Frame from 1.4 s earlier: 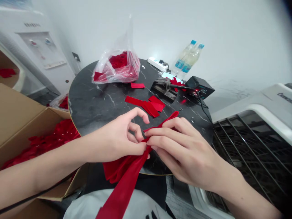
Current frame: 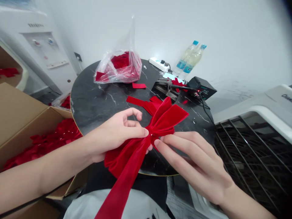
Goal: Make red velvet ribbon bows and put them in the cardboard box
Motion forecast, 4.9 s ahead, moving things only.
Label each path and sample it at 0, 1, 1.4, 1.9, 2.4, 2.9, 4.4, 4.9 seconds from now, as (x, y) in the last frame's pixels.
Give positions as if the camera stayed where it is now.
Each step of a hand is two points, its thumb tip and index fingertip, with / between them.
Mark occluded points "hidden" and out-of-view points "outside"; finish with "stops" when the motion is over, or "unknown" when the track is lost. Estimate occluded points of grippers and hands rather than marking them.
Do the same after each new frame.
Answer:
red velvet bow with wrapped center: (150, 134) (145, 144) (147, 148) (143, 144) (145, 127) (144, 131) (142, 124) (134, 118)
left hand: (152, 131)/(140, 120) (148, 149)/(149, 129) (154, 154)/(148, 132) (151, 150)/(145, 150) (147, 131)/(147, 129) (148, 137)/(144, 136) (143, 122)/(138, 119) (138, 118)/(140, 92)
right hand: (168, 153)/(156, 146) (153, 143)/(150, 146) (154, 146)/(143, 143) (149, 141)/(145, 149) (150, 131)/(154, 133) (154, 135)/(154, 137) (133, 158)/(134, 148) (158, 153)/(159, 145)

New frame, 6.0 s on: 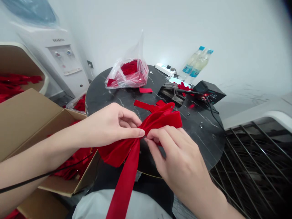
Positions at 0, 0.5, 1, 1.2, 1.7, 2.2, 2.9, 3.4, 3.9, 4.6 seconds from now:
red velvet bow with wrapped center: (143, 131) (145, 130) (143, 117) (146, 119) (147, 114) (145, 113) (147, 116) (150, 110) (146, 115) (148, 117)
left hand: (145, 136)/(145, 133) (147, 135)/(145, 129) (145, 116)/(142, 116) (146, 120)/(145, 118) (151, 112)/(146, 112) (149, 113)/(145, 115) (151, 119)/(148, 113) (156, 107)/(156, 77) (151, 109)/(153, 87) (150, 112)/(139, 94)
right hand: (152, 139)/(149, 144) (157, 141)/(151, 135) unknown

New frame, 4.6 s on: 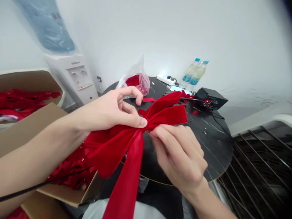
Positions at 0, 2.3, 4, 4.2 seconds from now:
red velvet bow with wrapped center: (146, 123) (134, 130) (152, 129) (152, 129)
black soldering iron: (195, 100) (195, 100) (189, 131) hidden
left hand: (147, 120)/(139, 106) (133, 128)/(130, 132) (150, 130)/(156, 130) (150, 131)/(156, 130)

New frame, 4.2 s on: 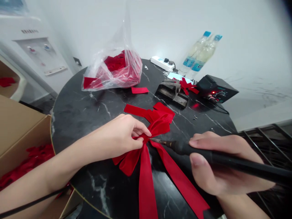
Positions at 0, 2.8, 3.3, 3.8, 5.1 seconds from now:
black soldering iron: hidden (191, 162) (246, 117) (266, 101) (199, 87)
left hand: (143, 142)/(151, 138) (145, 139)/(153, 139) (145, 140)/(152, 139) (139, 139)/(150, 137) (140, 138)/(146, 134)

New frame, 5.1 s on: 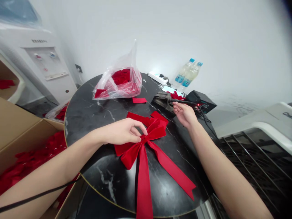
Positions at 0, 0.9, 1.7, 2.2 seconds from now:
red velvet bow with wrapped center: (144, 139) (148, 137) (171, 158) (199, 182)
black soldering iron: (186, 102) (196, 105) stops
left hand: (142, 141)/(146, 138) (149, 136)/(149, 126) (139, 171)/(143, 120) (128, 164)/(128, 138)
right hand: (176, 100)/(175, 102) (186, 176)/(186, 174) unknown

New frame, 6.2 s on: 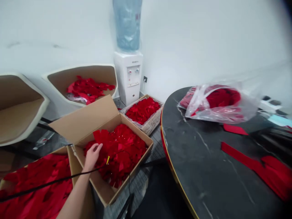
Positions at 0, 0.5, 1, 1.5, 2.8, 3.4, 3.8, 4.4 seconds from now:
red velvet bow with silver tie: (103, 141) (193, 152) outside outside outside outside outside outside
short red velvet strip: (276, 169) (276, 169) (262, 164) outside (285, 183) outside outside outside
left hand: (103, 143)/(103, 144) (252, 208)/(191, 152) outside outside outside outside outside unknown

